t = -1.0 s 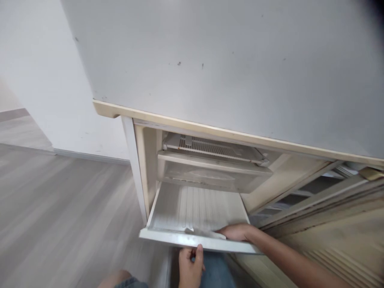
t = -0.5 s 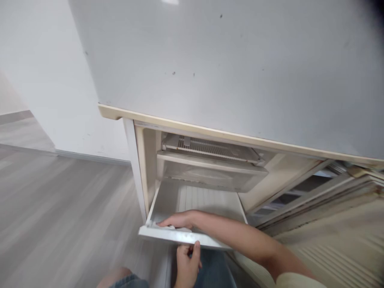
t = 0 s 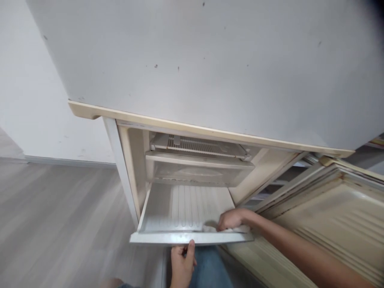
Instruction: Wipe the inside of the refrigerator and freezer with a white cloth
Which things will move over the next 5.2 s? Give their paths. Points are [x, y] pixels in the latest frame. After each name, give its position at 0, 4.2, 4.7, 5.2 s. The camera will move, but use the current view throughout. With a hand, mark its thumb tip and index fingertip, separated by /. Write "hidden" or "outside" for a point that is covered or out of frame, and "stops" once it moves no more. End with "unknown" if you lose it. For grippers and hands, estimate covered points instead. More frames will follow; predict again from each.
white cloth: [216, 229] [228, 193] [179, 195] [185, 198]
translucent plastic freezer drawer: [189, 216] [184, 191] stops
left hand: [193, 238]/[194, 262] [197, 258]/[200, 257] unknown
right hand: [217, 232]/[224, 236] [222, 196]/[234, 191] [171, 203]/[173, 191] [185, 204]/[182, 201]

